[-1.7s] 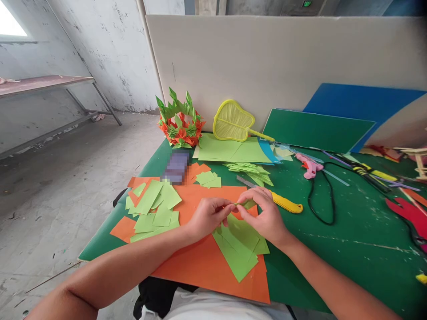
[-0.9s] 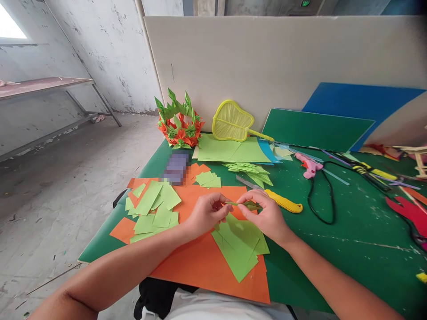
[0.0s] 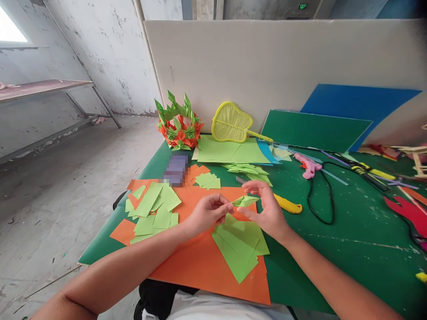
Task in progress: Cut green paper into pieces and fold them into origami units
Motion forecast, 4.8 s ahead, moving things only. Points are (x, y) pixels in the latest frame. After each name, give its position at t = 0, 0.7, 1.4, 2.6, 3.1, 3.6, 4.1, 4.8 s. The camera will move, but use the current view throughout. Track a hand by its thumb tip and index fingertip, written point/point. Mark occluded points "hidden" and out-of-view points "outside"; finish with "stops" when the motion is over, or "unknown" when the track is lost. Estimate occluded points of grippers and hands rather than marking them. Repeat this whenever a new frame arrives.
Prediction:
folded green origami unit: (244, 202) (238, 205) (239, 209) (240, 216) (238, 204) (241, 203) stops
left hand: (235, 205)/(228, 211) (236, 212)/(233, 218) (234, 218)/(233, 222) (236, 221)/(227, 223) (235, 208)/(226, 215) (239, 210)/(230, 218) (240, 214)/(232, 220) (235, 211)/(229, 223)
right hand: (239, 206)/(246, 188) (239, 206)/(237, 207) (240, 213)/(236, 198) (241, 219)/(240, 219) (239, 209)/(240, 188) (241, 208)/(245, 190) (239, 210)/(243, 191) (238, 210)/(243, 193)

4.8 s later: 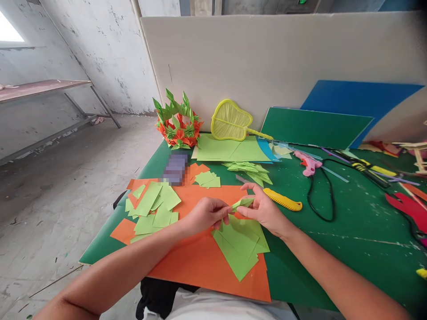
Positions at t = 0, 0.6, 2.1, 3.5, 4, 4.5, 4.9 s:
folded green origami unit: (242, 204) (240, 205) (240, 208) (231, 192) (231, 176) stops
green paper rectangle: (238, 236) (238, 236) (238, 236) (238, 236) (238, 236) (228, 215) (223, 228)
stack of green paper pieces: (241, 251) (241, 251) (241, 251) (241, 251) (241, 251) (236, 237) (237, 236)
left hand: (235, 209)/(228, 222) (234, 213)/(227, 224) (232, 212)/(229, 218) (221, 190)/(223, 187) (232, 228)/(238, 209) (228, 224)/(231, 203) (225, 206)/(228, 202)
right hand: (237, 208)/(242, 191) (236, 209)/(240, 192) (238, 207)/(236, 206) (244, 196)/(238, 195) (243, 198)/(236, 193) (237, 221)/(231, 196) (235, 225)/(229, 201)

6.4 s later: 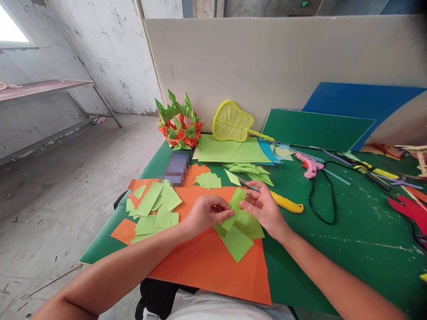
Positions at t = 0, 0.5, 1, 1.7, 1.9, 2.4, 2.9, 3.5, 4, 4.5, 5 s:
green paper rectangle: (234, 208) (235, 203) (234, 203) (234, 211) (230, 207) (231, 219) (236, 215) (242, 214) (238, 214) (236, 213) (229, 213)
left hand: (235, 213)/(229, 215) (235, 213)/(228, 215) (237, 217)/(233, 210) (230, 207)/(237, 204) (228, 203)/(234, 200) (236, 212)/(229, 211) (239, 216)/(224, 205) (243, 222)/(230, 206) (237, 211)/(224, 200) (235, 210)/(225, 205) (227, 208)/(231, 209)
right hand: (242, 203)/(246, 188) (236, 215)/(232, 204) (238, 208)/(232, 202) (244, 207)/(235, 195) (251, 193)/(236, 193) (237, 212)/(232, 205) (236, 209)/(239, 208) (235, 209)/(239, 209) (238, 204)/(242, 208) stops

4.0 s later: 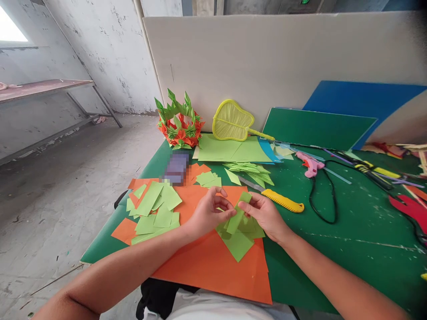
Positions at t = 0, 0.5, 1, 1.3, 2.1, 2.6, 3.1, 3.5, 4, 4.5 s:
green paper rectangle: (238, 213) (237, 212) (229, 212) stops
left hand: (238, 211)/(225, 200) (235, 209)/(225, 205) (227, 208)/(231, 209) (225, 211)/(232, 213) (225, 213)/(230, 220) (224, 219)/(230, 222) (217, 221)/(229, 223) (215, 227)/(231, 222) stops
right hand: (238, 203)/(242, 207) (238, 202)/(245, 207) (239, 201)/(245, 207) (239, 203)/(246, 209) (239, 204)/(249, 209) (240, 204)/(248, 209) (240, 203)/(248, 208) (239, 204)/(248, 207) (237, 209)/(247, 201) (243, 204)/(249, 200)

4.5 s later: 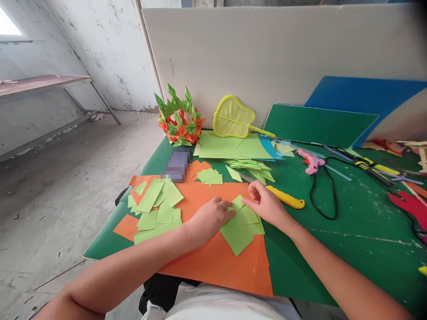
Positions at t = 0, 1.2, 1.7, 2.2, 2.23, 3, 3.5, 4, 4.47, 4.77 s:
left hand: (217, 222)/(233, 216) (217, 221)/(219, 232) (218, 218)/(227, 227) (221, 220)/(230, 225) (223, 220)/(231, 225) (224, 201)/(225, 203) (233, 209)/(230, 199) (222, 206)/(229, 208) (225, 210)/(229, 209) (224, 211)/(227, 210)
right hand: (245, 199)/(251, 196) (243, 201)/(238, 200) (236, 208)/(236, 205) (235, 210)/(224, 202) (234, 212)/(223, 203) (236, 212)/(229, 209) (241, 209)/(236, 212) (235, 216)/(235, 216) stops

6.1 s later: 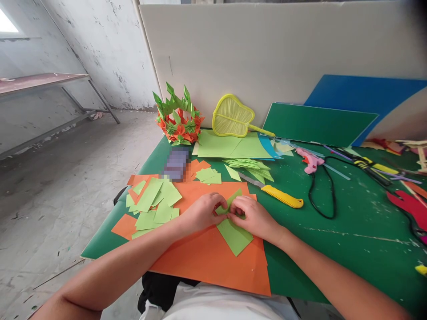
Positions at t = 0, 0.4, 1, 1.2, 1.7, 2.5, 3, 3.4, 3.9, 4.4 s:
green paper rectangle: (230, 204) (230, 204) (230, 204) (230, 204) (232, 205) (234, 205) (236, 207) (235, 206) (239, 213) (242, 216)
yellow utility knife: (278, 195) (278, 195) (278, 195) (278, 195) (278, 195) (275, 181) (293, 175) (287, 180) stops
left hand: (223, 215)/(224, 210) (221, 216)/(225, 211) (221, 215)/(225, 210) (223, 216)/(225, 211) (224, 216)/(230, 219) (225, 220)/(227, 219) (226, 219)/(228, 220) (226, 219)/(228, 219) (223, 209)/(223, 215) (227, 214)/(229, 215)
right hand: (231, 213)/(237, 216) (233, 219)/(228, 219) (235, 217)/(229, 220) (235, 218)/(228, 219) (237, 221)/(231, 225) (272, 184)/(277, 182) (286, 173)/(293, 174) (263, 188)/(258, 187) (242, 206)/(231, 195) (240, 207)/(232, 193)

